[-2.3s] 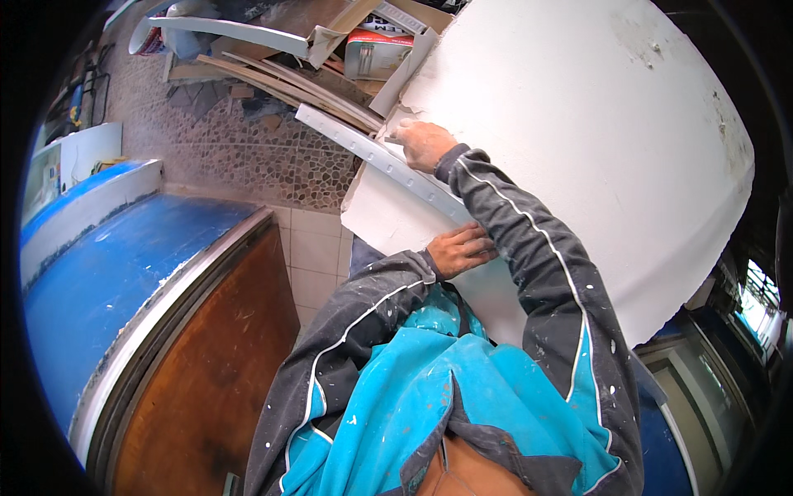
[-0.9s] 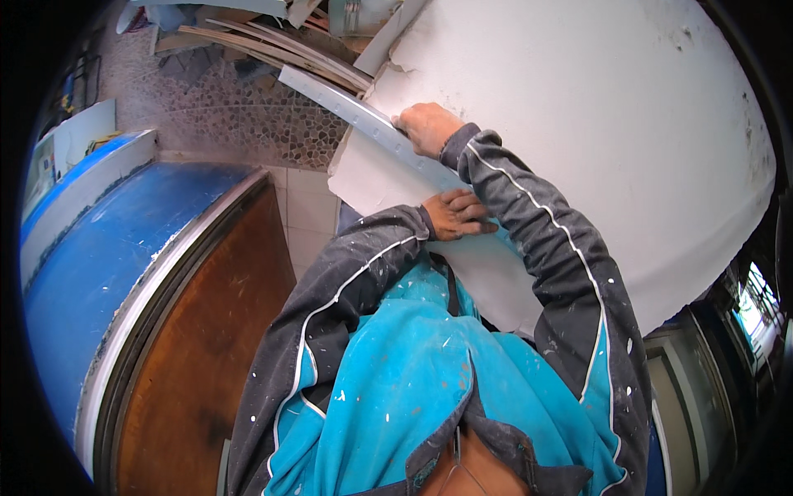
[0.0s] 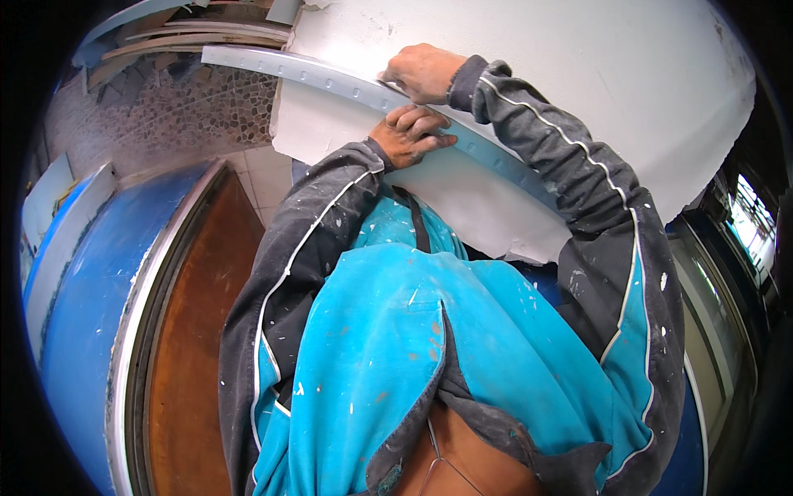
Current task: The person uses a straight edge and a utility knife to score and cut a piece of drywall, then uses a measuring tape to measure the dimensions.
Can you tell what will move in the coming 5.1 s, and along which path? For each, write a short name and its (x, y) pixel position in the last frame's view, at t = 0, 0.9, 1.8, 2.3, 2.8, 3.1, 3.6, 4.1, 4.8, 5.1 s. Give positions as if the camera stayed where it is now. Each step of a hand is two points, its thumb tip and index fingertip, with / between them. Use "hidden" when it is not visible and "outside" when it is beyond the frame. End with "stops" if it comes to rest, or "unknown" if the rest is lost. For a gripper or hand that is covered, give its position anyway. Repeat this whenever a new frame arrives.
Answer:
long metal straight edge: (444, 128) (473, 141) (469, 136) (468, 138) (474, 138) (470, 140) (466, 139) (468, 139) (430, 118) (452, 131)
utility knife blade: (383, 81) (490, 128) (430, 93) (464, 115) (559, 172) (446, 106) (478, 123) (583, 192) (350, 67) (396, 87)
left hand: (433, 144)/(452, 141) (431, 138)/(452, 136) (433, 137)/(466, 133) (428, 135)/(459, 133) (417, 132)/(458, 130) (423, 137)/(459, 135) (417, 134)/(454, 132) (415, 130)/(452, 131) (433, 145)/(456, 143) (431, 140)/(459, 137)
right hand: (403, 84)/(386, 79) (512, 130)/(492, 119) (451, 111)/(437, 93) (492, 130)/(474, 116) (579, 183)/(562, 166) (478, 119)/(465, 109) (507, 142)/(484, 120) (596, 204)/(585, 190) (373, 75)/(363, 70) (419, 97)/(411, 89)

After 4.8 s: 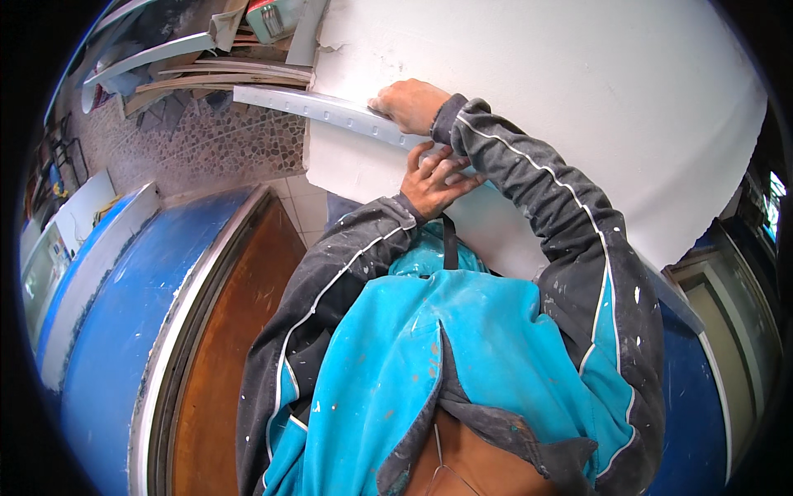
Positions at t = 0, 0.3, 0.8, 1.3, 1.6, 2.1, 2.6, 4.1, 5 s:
long metal straight edge: (454, 155) (475, 168) (489, 175) (504, 182) (510, 186) (529, 193) (527, 192) (537, 200) (533, 188)
utility knife blade: (373, 108) (418, 126) (521, 173) (620, 236) (609, 195) (567, 196) (582, 192) (642, 240) (682, 245)
left hand: (459, 181)/(479, 180) (455, 177)/(481, 174) (444, 170)/(478, 172) (442, 167)/(475, 168) (451, 173)/(479, 170) (477, 188)/(513, 188) (521, 234)/(550, 223) stops
right hand: (396, 115)/(386, 110) (441, 135)/(433, 127) (551, 186)/(528, 167) (641, 246)/(624, 232) (623, 218)/(611, 191) (564, 212)/(580, 190) (598, 205)/(589, 182) (655, 259)/(646, 243) (686, 256)/(686, 244)

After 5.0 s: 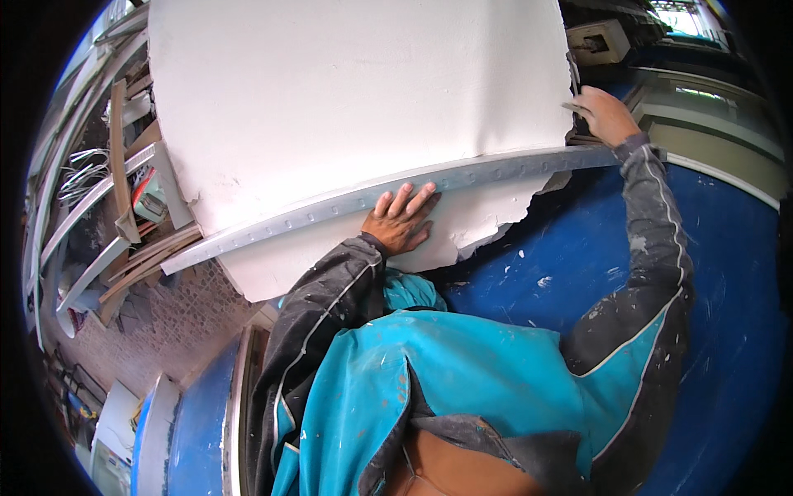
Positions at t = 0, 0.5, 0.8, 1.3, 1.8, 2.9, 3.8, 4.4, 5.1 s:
long metal straight edge: (403, 185) (372, 191) (358, 199) (360, 201) (373, 195) (341, 199) (314, 32) (213, 78) (213, 78)
white drywall sheet: (362, 109) (362, 109) (362, 109) (362, 109) (362, 109) (362, 109) (344, 112) (343, 107) (316, 117)
utility knife blade: (572, 108) (414, 165) (364, 183) (356, 188) (425, 170) (518, 58) (487, 219) (442, 245) (434, 258)
left hand: (428, 224)/(437, 197) (427, 221)/(436, 194) (427, 226)/(436, 199) (428, 232)/(437, 206) (424, 228)/(435, 202) (353, 198)/(353, 167) (287, 52)/(290, 21) (217, 242)/(211, 246) (191, 265)/(213, 276)
right hand: (584, 112)/(576, 103) (438, 164)/(415, 159) (389, 181)/(369, 177) (382, 191)/(376, 183) (451, 171)/(439, 168) (548, 71)/(520, 56) (503, 209)/(497, 209) (455, 239)/(450, 230) (449, 261)/(440, 241)

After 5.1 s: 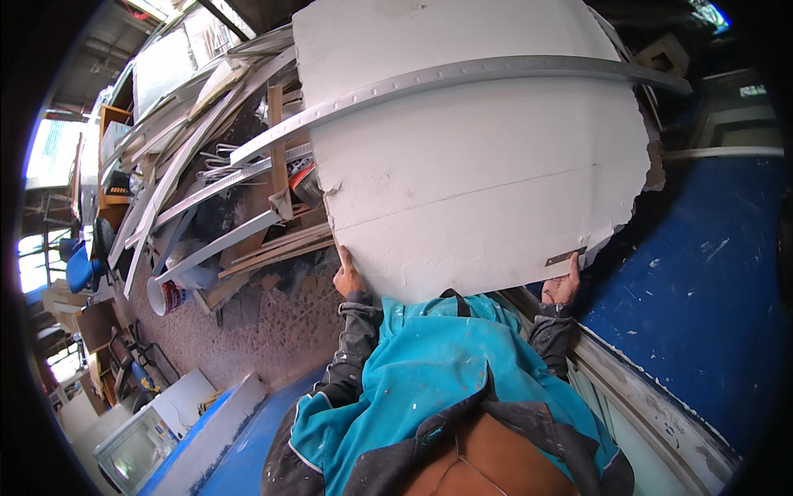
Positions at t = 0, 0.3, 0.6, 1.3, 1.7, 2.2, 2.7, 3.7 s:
white drywall sheet: (461, 139) (467, 136) (465, 136) (471, 140) (451, 134) (427, 141) (415, 139) (446, 130)
utility knife blade: (565, 257) (563, 251) (562, 252) (531, 274) (407, 148) (373, 115) (375, 110) (449, 109)
left hand: (343, 247)/(358, 265) (342, 241)/(357, 263) (339, 273)/(355, 280) (382, 273)/(397, 259) (391, 288)/(393, 273) (403, 297)/(410, 296) (419, 290)/(409, 291) (394, 281)/(387, 272)
right hand: (578, 257)/(569, 243) (575, 252)/(566, 241) (575, 249)/(565, 236) (538, 267)/(535, 270) (416, 146)/(420, 142) (376, 114)/(382, 110) (382, 110)/(390, 106) (444, 114)/(452, 108)

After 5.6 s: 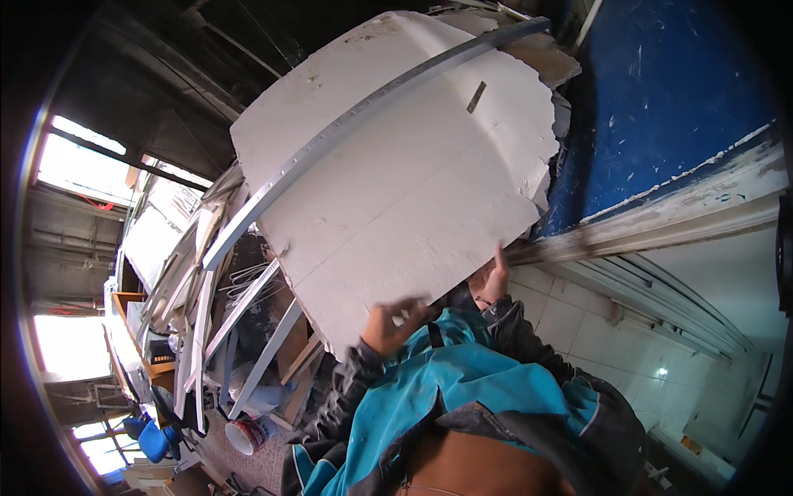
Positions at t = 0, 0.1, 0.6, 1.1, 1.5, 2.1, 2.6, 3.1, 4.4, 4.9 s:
white drywall sheet: (396, 180) (392, 176) (396, 163) (392, 162) (400, 158) (406, 171) (386, 170) (392, 164) (377, 168) (381, 168)
left hand: (422, 312)/(426, 298) (403, 259)/(396, 236) (431, 295)/(472, 265) (447, 294)/(475, 275) (443, 306)/(477, 279) (360, 217)/(351, 151) (394, 176)/(381, 131) (460, 241)/(459, 214) (371, 313)/(384, 300) (408, 305)/(422, 290)
right hand: (500, 243)/(480, 232) (499, 248)/(472, 234) (462, 241)/(433, 232) (509, 288)/(481, 282) (557, 320)/(534, 313) (548, 313)/(526, 309) (539, 313)/(517, 312) (531, 313)/(510, 313) (474, 296)/(477, 301) (391, 146)/(374, 128)

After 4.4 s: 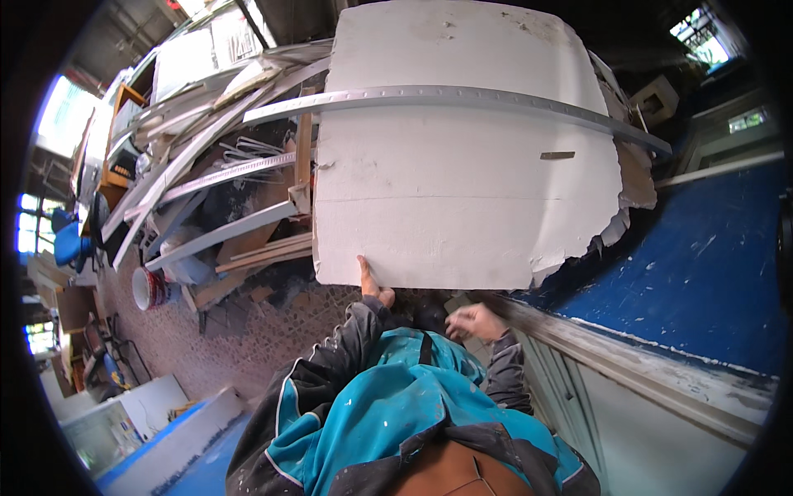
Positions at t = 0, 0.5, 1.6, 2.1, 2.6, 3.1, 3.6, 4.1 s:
white drywall sheet: (465, 149) (470, 153) (481, 170) (477, 153) (482, 146) (489, 150) (472, 139) (431, 122)
utility knife blade: (558, 155) (558, 155) (558, 155) (558, 155) (558, 155) (571, 175) (454, 179) (372, 150)
left hand: (357, 257)/(374, 255) (392, 276)/(411, 272) (413, 274)/(410, 301) (400, 271)/(413, 259) (386, 259)/(395, 259) (354, 252)/(373, 253) (343, 262)/(361, 239) (316, 258)/(337, 231)
right hand: (455, 315)/(453, 321) (493, 144)/(493, 118) unknown

